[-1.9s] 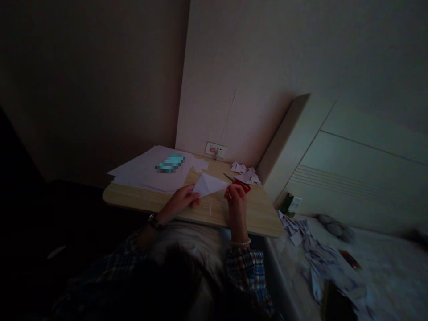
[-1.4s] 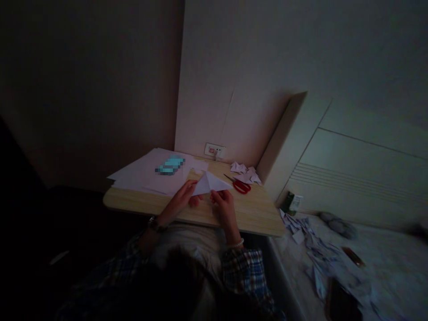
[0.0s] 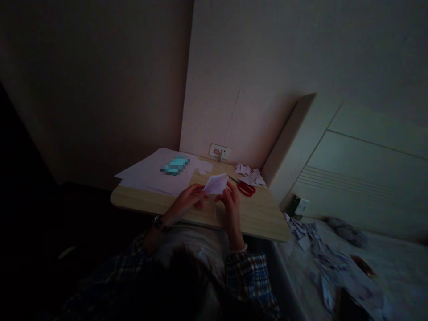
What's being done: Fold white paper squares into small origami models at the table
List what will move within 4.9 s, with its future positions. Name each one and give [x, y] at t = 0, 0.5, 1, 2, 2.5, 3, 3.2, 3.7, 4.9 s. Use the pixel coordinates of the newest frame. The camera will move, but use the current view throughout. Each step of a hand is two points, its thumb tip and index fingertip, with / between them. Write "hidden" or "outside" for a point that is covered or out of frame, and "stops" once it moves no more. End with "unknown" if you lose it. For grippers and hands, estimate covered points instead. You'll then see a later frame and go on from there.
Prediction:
white origami paper square: [216, 185] [213, 182] [214, 183] [212, 184] [210, 186] [209, 185] [210, 186] [206, 184] [211, 188]
left hand: [208, 192]/[205, 191] [209, 198]/[205, 189] [207, 195]/[205, 188] [203, 190]/[198, 177] [200, 188]/[197, 186] [205, 194]/[201, 183] [206, 195]/[201, 182] [202, 189]/[199, 180] [207, 196]/[208, 188]
right hand: [224, 190]/[225, 184] [222, 190]/[216, 190] unknown

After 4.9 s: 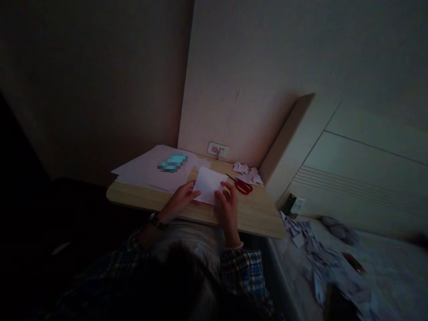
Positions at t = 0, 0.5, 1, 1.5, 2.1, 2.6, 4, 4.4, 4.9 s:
white origami paper square: [209, 185] [210, 184] [210, 187] [206, 188] [213, 185] [209, 188] [202, 207] [199, 198] [203, 188]
left hand: [205, 193]/[206, 186] [201, 190]/[198, 182] [200, 188]/[199, 180] [201, 189]/[200, 184] [194, 179]/[197, 177] [191, 176]/[192, 187] [195, 186]/[196, 187] [189, 179]/[187, 179] [198, 185]/[196, 183]

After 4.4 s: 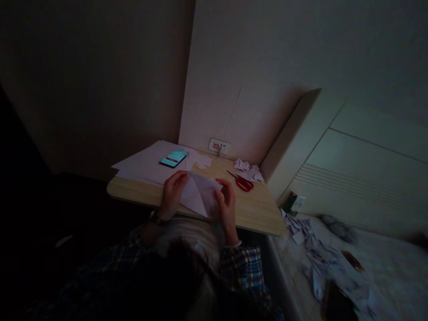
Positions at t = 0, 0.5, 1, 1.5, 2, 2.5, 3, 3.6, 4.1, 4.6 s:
white origami paper square: [200, 194] [204, 184] [202, 182] [202, 191] [199, 188] [202, 190] stops
left hand: [190, 175]/[188, 175] [199, 181]/[197, 180] [197, 181]/[195, 175] [199, 183]/[203, 180] [198, 179]/[199, 177] [201, 184]/[203, 179] [193, 179]/[204, 177] [199, 182]/[203, 179] stops
right hand: [217, 189]/[217, 183] [226, 187]/[228, 179] [217, 192]/[215, 180] [214, 196]/[208, 194] [206, 198]/[206, 186] [214, 191]/[213, 192] stops

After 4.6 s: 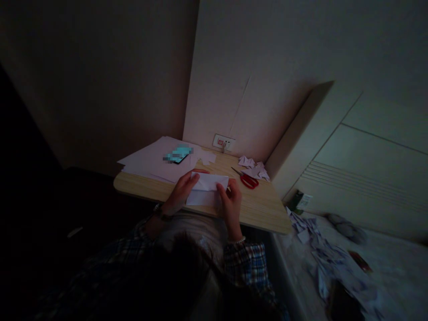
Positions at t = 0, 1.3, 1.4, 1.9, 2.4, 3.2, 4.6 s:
white origami paper square: [207, 188] [213, 186] [211, 186] [214, 181] [214, 180] [215, 184] [212, 181]
left hand: [201, 175]/[208, 173] [207, 178]/[208, 179] [209, 178]/[210, 179] [209, 174]/[207, 174] [208, 175]/[207, 175] [210, 179]/[209, 179] [206, 175]/[205, 176]
right hand: [219, 184]/[218, 187] [225, 174]/[226, 180] [222, 174]/[223, 179] [231, 169]/[235, 166] [221, 174]/[224, 178] [231, 173]/[229, 181] [218, 176]/[220, 183]

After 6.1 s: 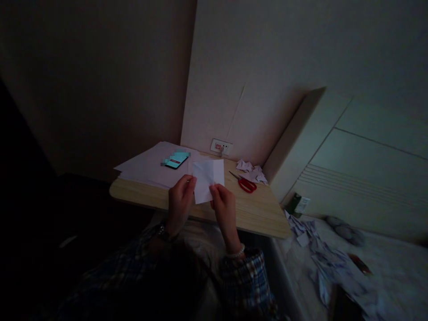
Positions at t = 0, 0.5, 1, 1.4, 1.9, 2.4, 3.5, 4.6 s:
white origami paper square: [207, 179] [202, 178] [210, 201] [212, 180] [211, 187] [211, 197] [213, 201] [205, 203]
left hand: [196, 179]/[196, 185] [187, 176]/[187, 182] [207, 197]/[210, 201] [195, 176]/[203, 182] [204, 187]/[203, 188] [199, 190]/[201, 189] [206, 198]/[204, 194] [205, 192]/[202, 203]
right hand: [211, 185]/[210, 198] [226, 183]/[221, 193] [221, 190]/[221, 188] [225, 187]/[229, 195] [222, 190]/[220, 188] [225, 192]/[221, 192] [226, 195]/[221, 188] [222, 190]/[216, 192]

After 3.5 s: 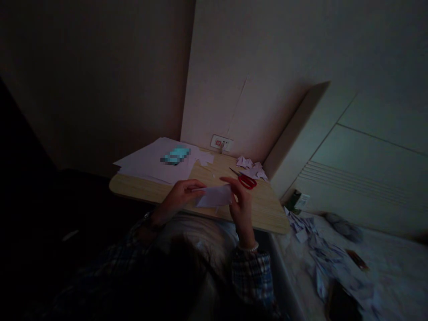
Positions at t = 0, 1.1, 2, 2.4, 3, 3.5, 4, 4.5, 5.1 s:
white origami paper square: [215, 195] [207, 198] [207, 203] [210, 196] [212, 189] [210, 192] [211, 198] stops
left hand: [207, 192]/[205, 189] [206, 186]/[204, 197] [210, 191]/[213, 198] [208, 190]/[206, 193] [210, 189]/[205, 188] [208, 187]/[202, 188] [205, 183]/[201, 196] [208, 183]/[205, 196] [209, 182]/[206, 195]
right hand: [228, 190]/[222, 183] [224, 184]/[218, 186] [216, 188]/[216, 194] [223, 185]/[221, 191] [227, 184]/[225, 188] [216, 187]/[216, 190] [223, 184]/[221, 191] [222, 184]/[220, 193] [223, 181]/[221, 192]

